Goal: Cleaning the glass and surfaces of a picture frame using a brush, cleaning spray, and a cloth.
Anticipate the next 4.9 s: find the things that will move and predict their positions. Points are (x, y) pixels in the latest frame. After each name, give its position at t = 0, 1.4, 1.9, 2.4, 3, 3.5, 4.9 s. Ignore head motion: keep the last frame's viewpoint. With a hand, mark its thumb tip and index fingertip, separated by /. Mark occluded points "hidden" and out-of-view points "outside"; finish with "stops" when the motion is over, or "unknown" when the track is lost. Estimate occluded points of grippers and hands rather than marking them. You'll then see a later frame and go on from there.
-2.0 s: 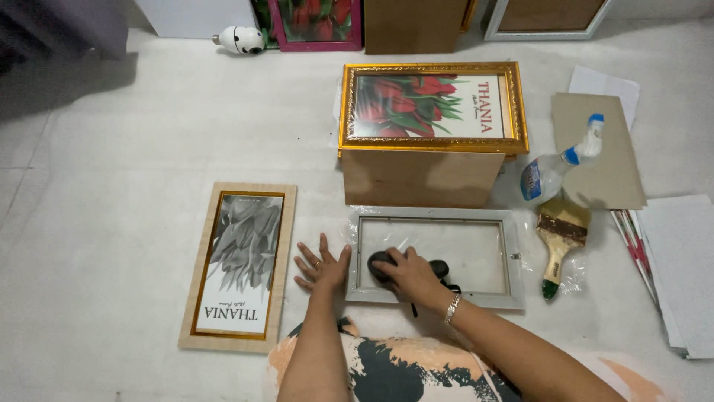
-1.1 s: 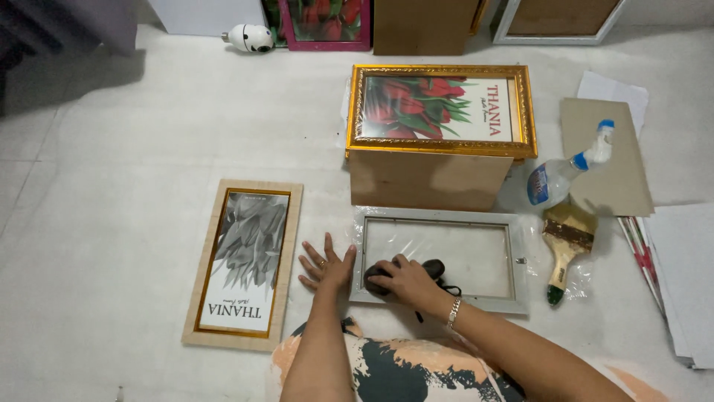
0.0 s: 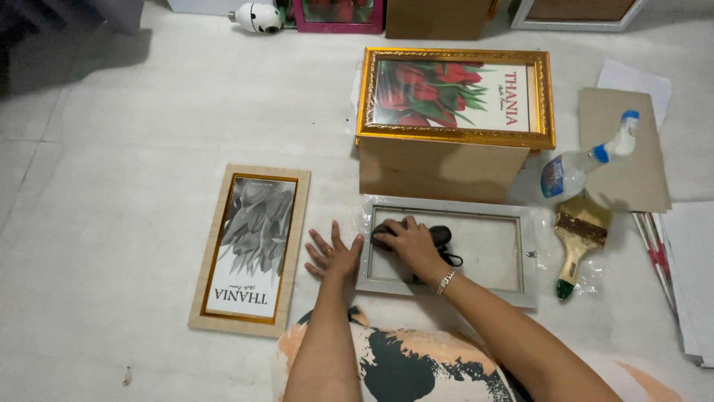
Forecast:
black cloth: (406, 236) (403, 253) (404, 225) (408, 267) (421, 253) (453, 225) (480, 255)
right hand: (391, 240)/(379, 238) (389, 260)/(380, 259) (390, 229)/(380, 214) (393, 283)/(386, 274) (414, 269)/(395, 254) (443, 235)/(427, 217) (476, 265)/(453, 250)

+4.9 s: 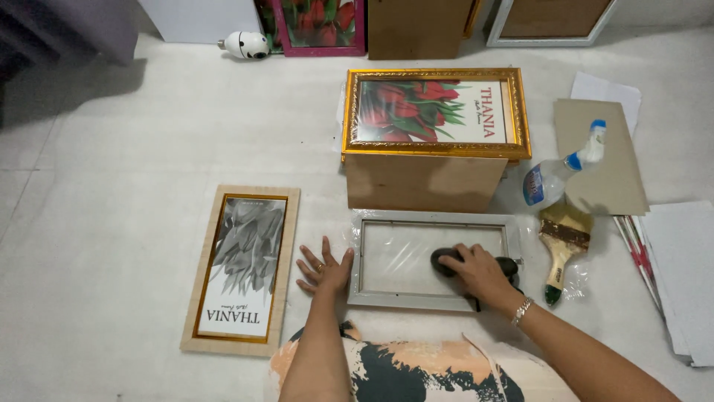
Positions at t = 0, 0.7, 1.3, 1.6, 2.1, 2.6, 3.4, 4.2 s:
black cloth: (467, 265) (479, 290) (482, 256) (486, 291) (488, 256) (495, 265) (503, 273) (511, 281)
right hand: (464, 275)/(441, 260) (475, 298)/(454, 285) (472, 261)/(458, 241) (477, 296)/(461, 279) (477, 255)/(468, 236) (483, 261)/(475, 242) (491, 255)/(487, 249) (499, 270)/(494, 258)

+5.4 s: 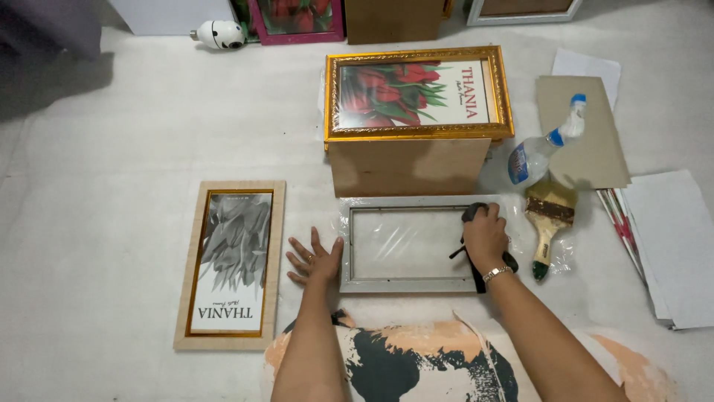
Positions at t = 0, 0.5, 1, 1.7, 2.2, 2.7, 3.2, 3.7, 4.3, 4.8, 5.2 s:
black cloth: (482, 234) (479, 246) (480, 239) (480, 258) (480, 235) (482, 268) (482, 296) (473, 231) (456, 249) (425, 271) (427, 230)
right hand: (473, 223)/(480, 215) (473, 239)/(487, 230) (473, 227)/(487, 223) (476, 246)/(489, 243) (475, 222)/(487, 219) (478, 250)/(489, 249) (473, 277)/(483, 284) (468, 225)/(477, 217) (449, 255)/(432, 240) (417, 286)/(399, 269) (418, 236)/(404, 222)

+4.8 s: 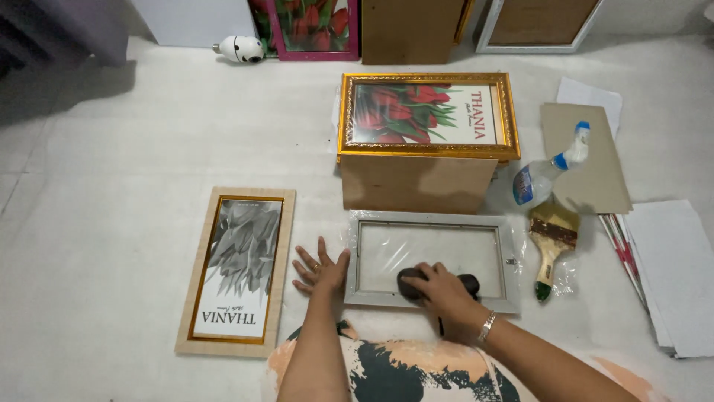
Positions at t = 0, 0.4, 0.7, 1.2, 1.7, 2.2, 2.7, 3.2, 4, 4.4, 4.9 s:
black cloth: (431, 285) (434, 244) (419, 265) (416, 234) (402, 275) (399, 247) (393, 248) (394, 276) (393, 233) (395, 265) (393, 240)
right hand: (422, 300)/(405, 281) (425, 250)/(412, 236) (414, 275)/(396, 265) (409, 239)/(392, 229) (388, 292)/(376, 282) (397, 255)/(375, 239) (385, 251)/(368, 246) (383, 282)/(365, 277) (380, 233)/(368, 227) (380, 275)/(366, 270) (378, 244)/(367, 242)

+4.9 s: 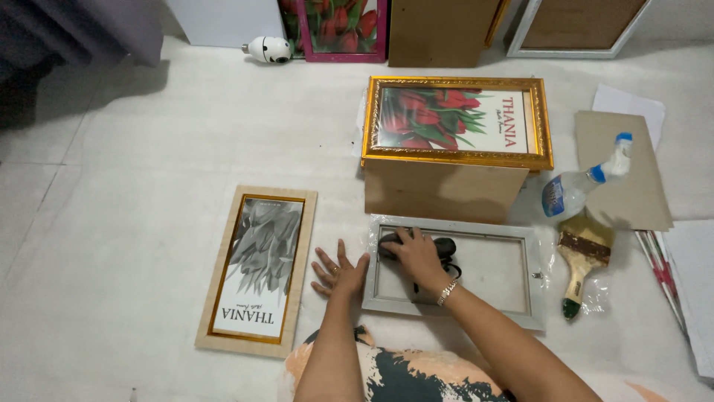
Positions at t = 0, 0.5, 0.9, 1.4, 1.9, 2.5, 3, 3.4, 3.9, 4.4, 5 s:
black cloth: (413, 247) (419, 251) (463, 258) (521, 268) (475, 267) (404, 264) (492, 283) (517, 290) (405, 275) (493, 288) (484, 286)
left hand: (367, 252)/(338, 242) (366, 253)/(337, 244) (366, 253)/(338, 243) (365, 253)/(337, 243) (366, 254)/(337, 243) (366, 253)/(338, 242) (365, 254)/(337, 244) (366, 255)/(338, 244) (365, 254)/(337, 244) (364, 260)/(338, 246) (338, 279)/(353, 273)
right hand: (397, 250)/(386, 248) (405, 255)/(402, 233) (450, 257)/(448, 235) (513, 259)/(519, 243) (464, 262)/(482, 246) (393, 260)/(382, 246) (485, 285)/(468, 265) (507, 287)/(499, 267) (395, 273)/(383, 263) (486, 294)/(469, 285) (471, 294)/(459, 278)

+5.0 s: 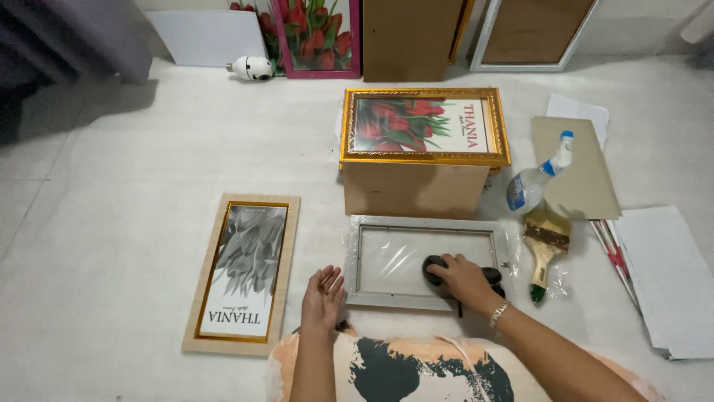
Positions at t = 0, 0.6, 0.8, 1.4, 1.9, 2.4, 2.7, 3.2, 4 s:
black cloth: (454, 274) (393, 273) (436, 281) (451, 281) (388, 272) (488, 287) (427, 278) (408, 276) (411, 275)
left hand: (318, 273)/(332, 268) (319, 259)/(326, 259) (320, 260)/(326, 260) (325, 258)/(330, 259) (337, 259)/(337, 262) (350, 285)/(342, 280) stops
right hand: (443, 282)/(431, 268) (382, 286)/(373, 277) (434, 289)/(420, 285) (446, 289)/(434, 283) (383, 280)/(371, 277) (483, 296)/(467, 291) (422, 284)/(411, 280) (394, 284)/(389, 288) (395, 284)/(389, 288)

